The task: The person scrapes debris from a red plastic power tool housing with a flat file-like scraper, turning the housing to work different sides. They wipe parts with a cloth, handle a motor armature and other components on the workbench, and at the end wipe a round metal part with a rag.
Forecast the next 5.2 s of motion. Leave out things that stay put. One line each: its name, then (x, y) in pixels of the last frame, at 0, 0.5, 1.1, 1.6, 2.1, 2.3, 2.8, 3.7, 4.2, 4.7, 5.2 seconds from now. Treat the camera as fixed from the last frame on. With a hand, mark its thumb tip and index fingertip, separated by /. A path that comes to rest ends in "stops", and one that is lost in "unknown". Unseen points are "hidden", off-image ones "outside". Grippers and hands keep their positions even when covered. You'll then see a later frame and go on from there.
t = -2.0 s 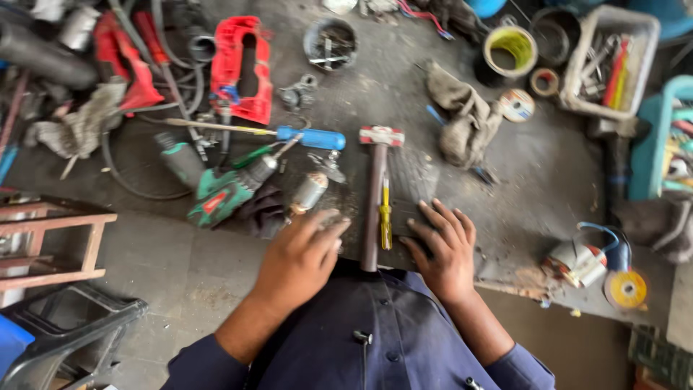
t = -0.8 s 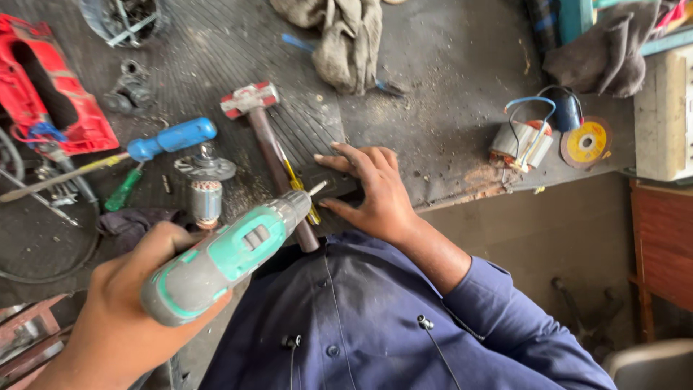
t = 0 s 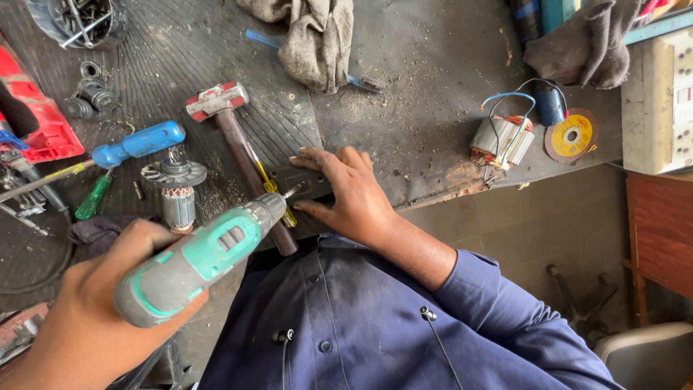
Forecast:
green cordless drill: (195, 262) (275, 248) (250, 220) (185, 246) (27, 337) (21, 301) (18, 257) (45, 268) stops
small black plastic box with a square opening: (304, 182) (306, 181) (309, 179) (307, 166) (276, 177) (266, 184) (280, 179) (253, 197) (253, 197) (253, 197) (285, 186)
small yellow screwdriver: (271, 186) (271, 186) (271, 186) (271, 186) (271, 186) (271, 186) (271, 186) (271, 186) (271, 186) (271, 177) (342, 207)
left hand: (200, 296)/(180, 237) (219, 276)/(268, 197) (224, 238)/(273, 167) (193, 280)/(181, 222) (47, 333)/(2, 317) (24, 332)/outside outside outside (23, 322)/outside (114, 300)/(97, 293) (293, 223)/(267, 167)
right hand: (301, 211)/(301, 149) (300, 204)/(291, 153) (305, 200)/(289, 152) (298, 196)/(294, 173) (293, 182)/(290, 171) (296, 185)/(293, 175) (309, 181)/(317, 164) outside (68, 234)/(37, 225) (268, 215)/(293, 191) (333, 220)/(336, 197)

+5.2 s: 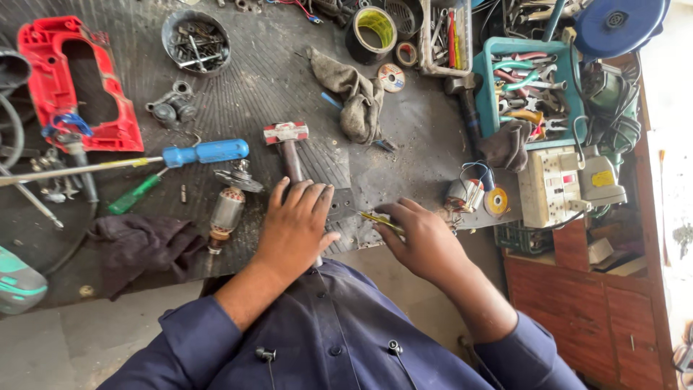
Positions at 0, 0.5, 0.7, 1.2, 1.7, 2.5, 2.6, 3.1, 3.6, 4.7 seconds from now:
small yellow screwdriver: (383, 222) (356, 208) (349, 205) (367, 202) (359, 209) (354, 208) (357, 211) (347, 213) (346, 210) (365, 181)
left hand: (336, 236)/(331, 187) (337, 232)/(331, 189) (335, 235)/(331, 190) (337, 233)/(331, 190) (334, 233)/(336, 198) (330, 234)/(333, 198) (331, 233)/(333, 199) (330, 234)/(327, 199) (333, 231)/(329, 200) (320, 229)/(330, 209)
right hand: (380, 229)/(380, 214) (372, 222)/(363, 211) (363, 207)/(356, 202) (363, 208)/(364, 200) (366, 219)/(365, 206) (362, 217)/(372, 206) (365, 218)/(375, 209) (351, 216)/(364, 220) (351, 212)/(362, 219) (344, 239)/(345, 188)

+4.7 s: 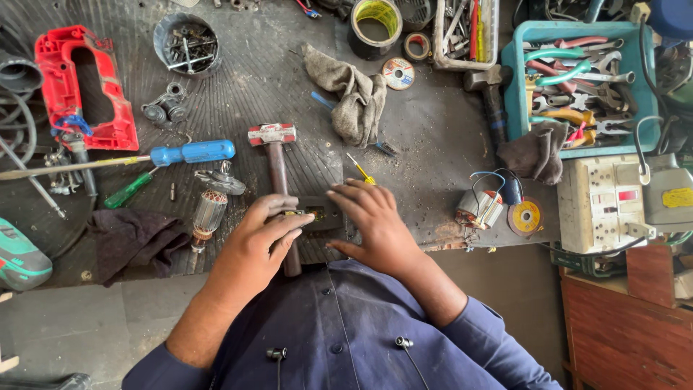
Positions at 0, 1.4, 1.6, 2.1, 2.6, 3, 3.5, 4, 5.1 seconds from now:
small black plastic box with a square opening: (318, 213) (381, 313) (416, 353) outside outside outside outside outside outside
grey-beige rag: (351, 95) (351, 95) (350, 88) (566, 253) outside outside outside outside outside
blue-handled brush: (354, 124) (354, 124) (376, 145) (576, 294) outside outside outside outside outside
left hand: (300, 234)/(309, 214) (342, 159)/(378, 117) (358, 129)/(365, 125) (568, 320)/(592, 318) outside outside outside outside outside
right hand: (332, 246)/(332, 192) (362, 334)/(415, 315) (394, 370)/(451, 365) outside outside outside outside outside outside

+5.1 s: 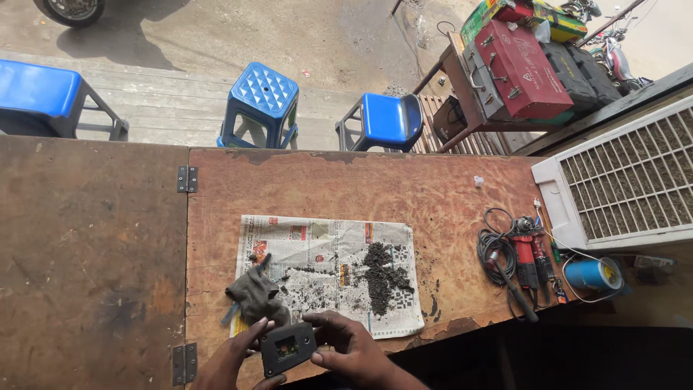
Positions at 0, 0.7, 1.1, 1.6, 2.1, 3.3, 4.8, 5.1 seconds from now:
small black plastic box with a square opening: (288, 348) (57, 374) (21, 339) hidden hidden hidden hidden hidden
grey-beige rag: (257, 295) (257, 295) (257, 295) (257, 295) (257, 295) (257, 295) (346, 346) (314, 325)
blue-handled brush: (232, 312) (232, 312) (232, 312) (232, 312) (232, 312) (232, 312) (299, 379) (308, 379)
left hand: (277, 379)/(260, 324) outside/(52, 324) (19, 371)/(41, 290) (4, 287)/(4, 252) outside outside (325, 319)/(334, 308) (308, 293)/(332, 297)
right hand: (318, 359)/(307, 323) outside/(82, 343) outside (306, 88)/(342, 70) (223, 219)/(240, 211) (260, 380)/(202, 364) outside (318, 373)/outside

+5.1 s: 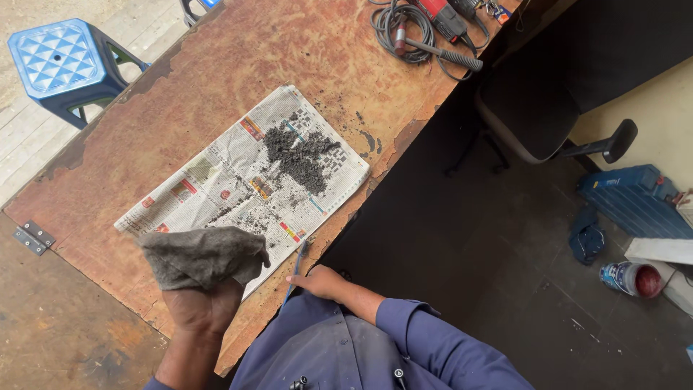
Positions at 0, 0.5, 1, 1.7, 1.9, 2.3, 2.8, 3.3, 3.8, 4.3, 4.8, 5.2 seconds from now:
grey-beige rag: (204, 258) (370, 214) (644, 235) outside outside outside outside outside outside outside stops
blue-handled brush: (296, 271) (398, 255) (562, 297) outside outside outside outside outside outside stops
left hand: (159, 243)/(201, 221) (336, 196)/(368, 193) (617, 216)/(618, 215) outside outside outside outside outside outside outside outside outside
right hand: (272, 274)/(310, 292) (413, 253)/(414, 235) (621, 325)/(618, 322) outside outside outside outside outside outside outside outside outside

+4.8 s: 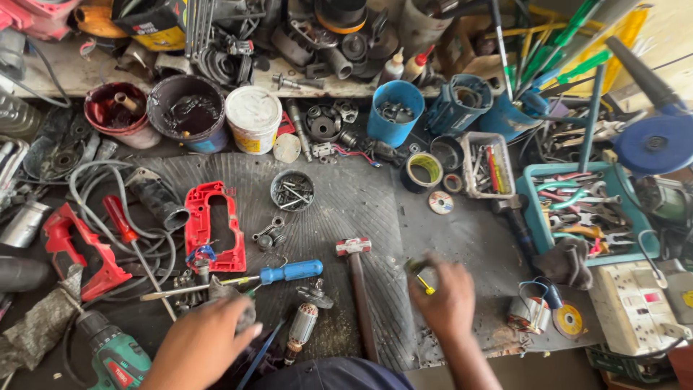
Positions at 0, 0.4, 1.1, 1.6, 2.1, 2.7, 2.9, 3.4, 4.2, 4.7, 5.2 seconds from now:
blue-handled brush: (263, 349) (263, 349) (279, 297) (314, 240) stops
dark purple cloth: (263, 358) (258, 344) (252, 315) (269, 310) (370, 289) (459, 275) (421, 279) (438, 272) (289, 345) (248, 373) (254, 355)
red plastic tool housing with cord: (214, 227) (214, 227) (214, 227) (214, 227) (213, 229) (218, 229) (199, 221) outside (220, 350) (212, 389) outside
small black and brass component: (414, 265) (428, 234) stops
left hand: (256, 331)/(247, 303) (246, 364)/(246, 315) (243, 321)/(230, 317) (257, 328)/(253, 320) (196, 258)/(184, 247) (221, 241)/(178, 222) (206, 231)/(178, 210) outside (205, 357)/(213, 332) (196, 388)/(213, 342) outside/(211, 358)
right hand: (414, 280)/(427, 256) (380, 267)/(387, 241) (339, 322)/(334, 300) (333, 340)/(322, 304) (365, 298)/(368, 284) (495, 264)/(477, 257) (482, 273)/(452, 246) (469, 259)/(448, 222) (313, 330)/(296, 301) (261, 345)/(248, 347) (250, 371)/(260, 344)

